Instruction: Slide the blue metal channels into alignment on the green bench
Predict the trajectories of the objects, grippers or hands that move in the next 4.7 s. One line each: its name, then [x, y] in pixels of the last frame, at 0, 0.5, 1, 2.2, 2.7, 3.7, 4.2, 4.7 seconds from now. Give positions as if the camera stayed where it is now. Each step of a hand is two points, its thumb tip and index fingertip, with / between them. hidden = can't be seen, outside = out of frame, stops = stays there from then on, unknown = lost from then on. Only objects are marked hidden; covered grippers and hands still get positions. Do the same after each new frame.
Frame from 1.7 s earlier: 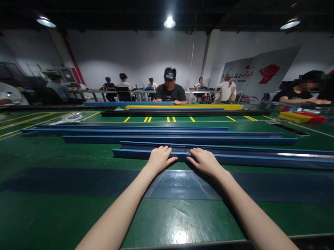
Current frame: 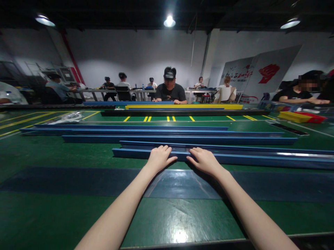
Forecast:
blue metal channel: [245, 157] [245, 157] [245, 157] [245, 157] [245, 157] [239, 157] [233, 157] [229, 157]
left hand: [176, 158]/[170, 153] [176, 158]/[170, 153] [176, 158]/[170, 153] [176, 158]/[170, 153] [177, 158]/[170, 153] [173, 163]/[169, 157] [157, 161]/[156, 157] [142, 159]/[142, 155]
right hand: [188, 157]/[189, 155] [188, 157]/[189, 155] [188, 157]/[189, 155] [188, 157]/[190, 156] [188, 157]/[189, 155] [188, 158]/[191, 160] [179, 159]/[181, 158] [165, 159]/[170, 159]

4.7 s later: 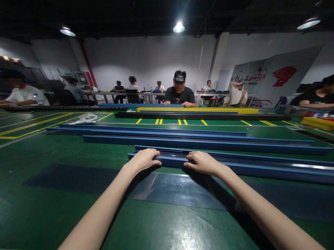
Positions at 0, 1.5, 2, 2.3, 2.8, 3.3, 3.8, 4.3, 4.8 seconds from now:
blue metal channel: [259, 167] [248, 168] [250, 169] [251, 169] [251, 170] [249, 168] [240, 167] [239, 167] [246, 166]
left hand: [160, 163]/[160, 159] [155, 166]/[151, 163] [148, 164]/[144, 161] [148, 164]/[144, 160] [149, 164]/[144, 160] [146, 164]/[143, 160] [142, 155]/[137, 159] [137, 152]/[132, 161] [143, 144]/[142, 145]
right hand: [184, 164]/[188, 165] [172, 165]/[177, 167] [174, 162]/[174, 164] [174, 161]/[174, 164] [174, 161]/[174, 164] [173, 166]/[171, 163] [161, 165]/[166, 166] [148, 163]/[153, 164] [166, 157]/[170, 160]

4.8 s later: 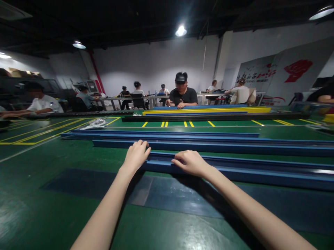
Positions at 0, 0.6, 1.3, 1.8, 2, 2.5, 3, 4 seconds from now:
blue metal channel: [262, 172] [277, 174] [276, 173] [246, 168] [243, 167] [219, 163] [213, 161] [215, 155]
left hand: [150, 149]/[148, 149] [206, 159]/[201, 159] [194, 156]/[190, 158] [161, 152]/[162, 152] [163, 152]/[162, 153] [190, 151]/[187, 153] [181, 150]/[180, 152] [177, 145]/[177, 144]
right hand: [173, 161]/[177, 164] [222, 160]/[223, 161] [223, 159]/[224, 160] [238, 156]/[240, 160] [234, 154]/[236, 160] [209, 152]/[211, 156] [218, 155]/[217, 154] [214, 146]/[215, 146]

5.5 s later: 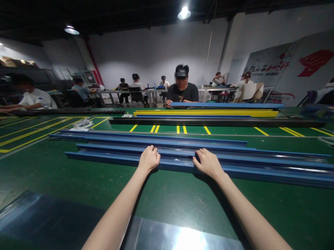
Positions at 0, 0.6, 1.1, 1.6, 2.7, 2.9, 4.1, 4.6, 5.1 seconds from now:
blue metal channel: [205, 165] [201, 165] [191, 171] stops
blue metal channel: [138, 140] [138, 140] [138, 140] [137, 142] [117, 142] [116, 152] [126, 175] [126, 174] [126, 170]
left hand: [157, 153]/[157, 153] [163, 148]/[161, 150] [166, 143]/[166, 136] [171, 147]/[169, 135] [173, 159]/[168, 140] [175, 176]/[169, 152] [168, 214]/[166, 180] [187, 197]/[178, 188] [184, 187]/[178, 184]
right hand: [194, 157]/[197, 158] [199, 151]/[199, 153] [194, 145]/[195, 140] [189, 147]/[191, 138] [205, 157]/[210, 142] [210, 174]/[215, 156] [203, 219]/[209, 189] [208, 220]/[212, 191] [209, 211]/[214, 187]

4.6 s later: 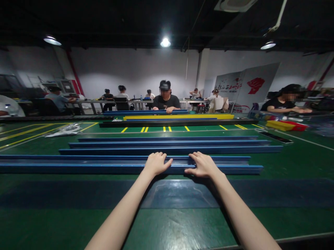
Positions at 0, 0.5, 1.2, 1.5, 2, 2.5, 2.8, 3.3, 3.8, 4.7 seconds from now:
blue metal channel: [120, 165] [120, 162] [112, 163] [104, 162] [96, 162] stops
left hand: [172, 160]/[166, 159] [170, 155]/[166, 157] [162, 156]/[160, 157] [154, 156]/[154, 156] [149, 155]/[148, 155] [176, 156]/[174, 155] [180, 158]/[176, 157] stops
right hand: [186, 171]/[189, 158] [186, 168]/[189, 156] [198, 157]/[199, 156] [203, 155]/[205, 158] [196, 156]/[199, 160] [193, 156]/[197, 160] [194, 157]/[196, 160] [194, 157]/[196, 159] [194, 156]/[196, 159] [194, 187]/[193, 181]

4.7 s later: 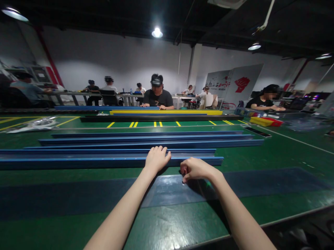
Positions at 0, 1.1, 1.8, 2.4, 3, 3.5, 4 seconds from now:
blue metal channel: [71, 160] [72, 161] [76, 161] [77, 162] [74, 162] stops
clear plastic film strip: [162, 190] [164, 186] [164, 169] [165, 159] [162, 158] stops
left hand: [169, 152]/[166, 151] [170, 153]/[167, 150] [181, 163]/[181, 152] [181, 171]/[184, 158] [174, 164]/[176, 154] [178, 168]/[177, 154] [171, 159]/[169, 151]
right hand: [184, 182]/[183, 176] [184, 163]/[184, 168] [190, 152]/[189, 154] [201, 146]/[200, 148] [200, 148]/[200, 150] [182, 154]/[182, 152] [195, 152]/[193, 152]

